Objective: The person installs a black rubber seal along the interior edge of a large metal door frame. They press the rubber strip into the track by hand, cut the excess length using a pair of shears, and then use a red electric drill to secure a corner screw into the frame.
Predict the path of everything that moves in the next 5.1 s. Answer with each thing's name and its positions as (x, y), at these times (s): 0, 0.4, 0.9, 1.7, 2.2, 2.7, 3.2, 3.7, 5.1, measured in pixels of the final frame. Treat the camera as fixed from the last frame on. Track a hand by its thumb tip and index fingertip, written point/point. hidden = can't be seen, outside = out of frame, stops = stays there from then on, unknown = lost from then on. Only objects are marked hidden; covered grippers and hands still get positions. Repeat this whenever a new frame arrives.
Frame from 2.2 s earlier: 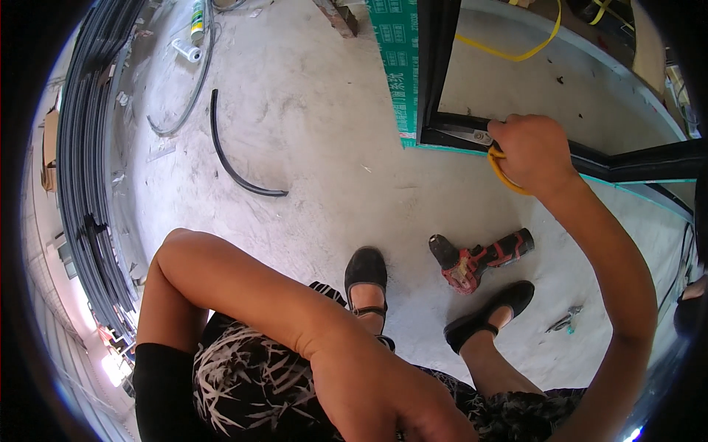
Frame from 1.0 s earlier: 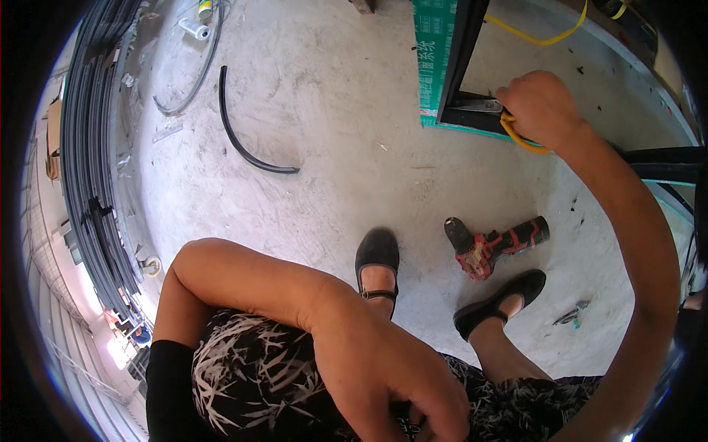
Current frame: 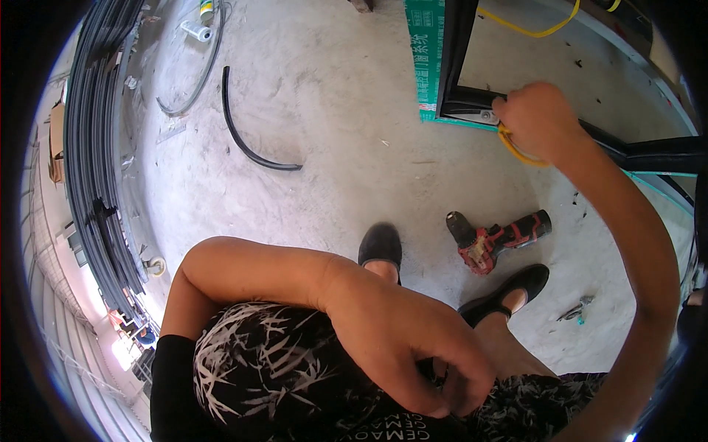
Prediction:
yellow-handled shears: (496, 120) (506, 124) (532, 171) (570, 234) (609, 253) stops
red and black cordless drill: (489, 241) (489, 241) (489, 241) (489, 241) (489, 241) (480, 243) (474, 238) (475, 233) hidden
left hand: (436, 417)/(449, 412) (440, 398)/(463, 389) (447, 328)/(474, 312) (439, 16)/outside outside outside unknown
right hand: (515, 121)/(514, 116) (525, 135)/(525, 124) (534, 184)/(533, 171) (558, 229)/(567, 221) (490, 201)/(501, 196) (503, 233)/(500, 222) (488, 235)/(477, 217) (490, 246)/(490, 220) unknown

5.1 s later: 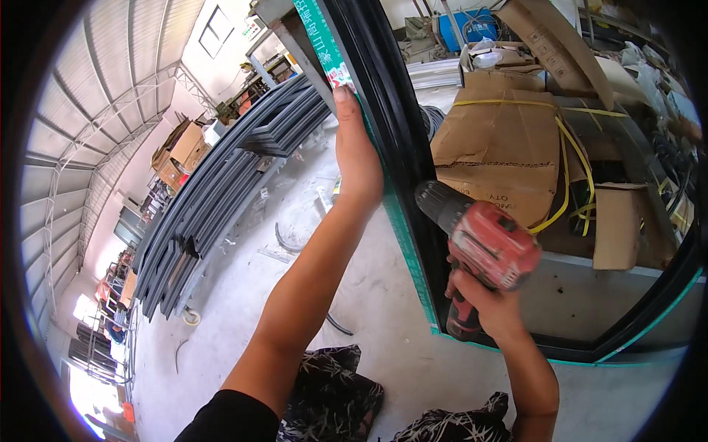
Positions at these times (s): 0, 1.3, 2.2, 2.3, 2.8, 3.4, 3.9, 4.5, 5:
red and black cordless drill: (482, 245) (478, 174) (507, 137) (465, 119) (467, 139) (475, 236) (468, 286) (493, 240) (494, 218)
left hand: (332, 94)/(368, 84) (341, 104)/(381, 101) (354, 109)/(383, 125) (358, 105)/(387, 123) (346, 107)/(386, 103) (342, 102)/(382, 100) stops
right hand: (458, 277)/(458, 257) (455, 222)/(456, 199) (468, 180)/(469, 164) (457, 174)/(455, 157) (454, 190)/(456, 173) (450, 266)/(456, 250) (453, 301)/(455, 276) (465, 277)/(467, 256) (470, 264)/(471, 244)

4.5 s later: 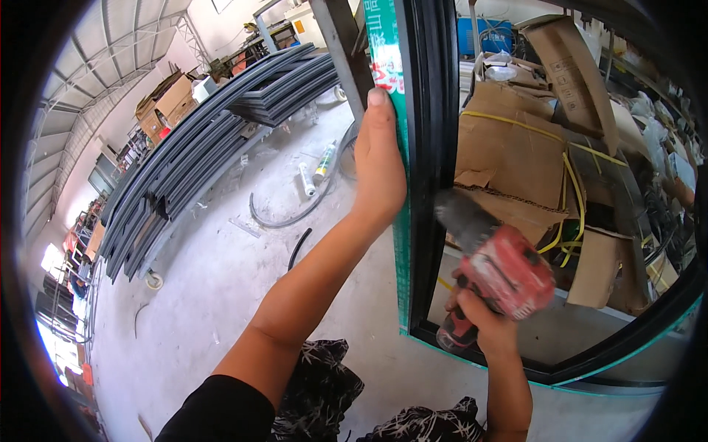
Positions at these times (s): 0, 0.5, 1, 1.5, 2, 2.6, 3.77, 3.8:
red and black cordless drill: (498, 271) (504, 249) (490, 270) (452, 257) (432, 315) (453, 349) (464, 303) (469, 299)
left hand: (365, 91)/(403, 95) (369, 89)/(408, 94) (362, 106)/(361, 86) (323, 93)/(331, 87) (329, 133)/(341, 119) (396, 234)/(385, 206) (379, 234)/(395, 212) (377, 234)/(394, 212)
right hand: (455, 293)/(459, 272) (462, 282)/(465, 262) (458, 301)/(465, 284) (432, 287)/(441, 272) (411, 336)/(413, 342) (428, 361)/(431, 351) (436, 323)/(439, 303) (441, 325)/(443, 306)

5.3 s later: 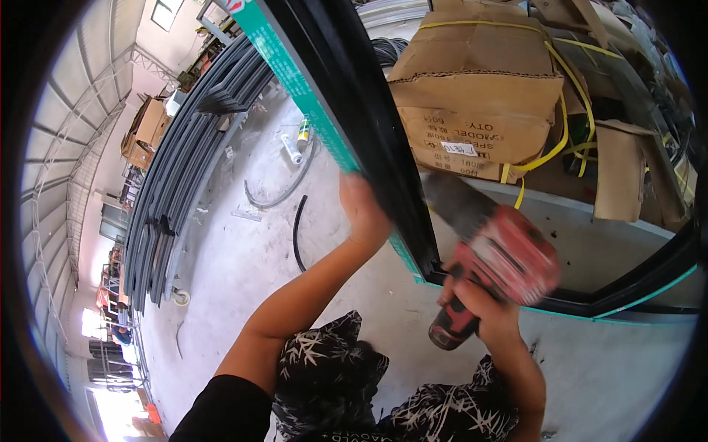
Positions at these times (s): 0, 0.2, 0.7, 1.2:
red and black cordless drill: (498, 259) (464, 246) (493, 261) (466, 254)
right hand: (454, 285)/(452, 260) (439, 275)/(438, 255) (457, 285)/(455, 264) (447, 286)/(443, 269)

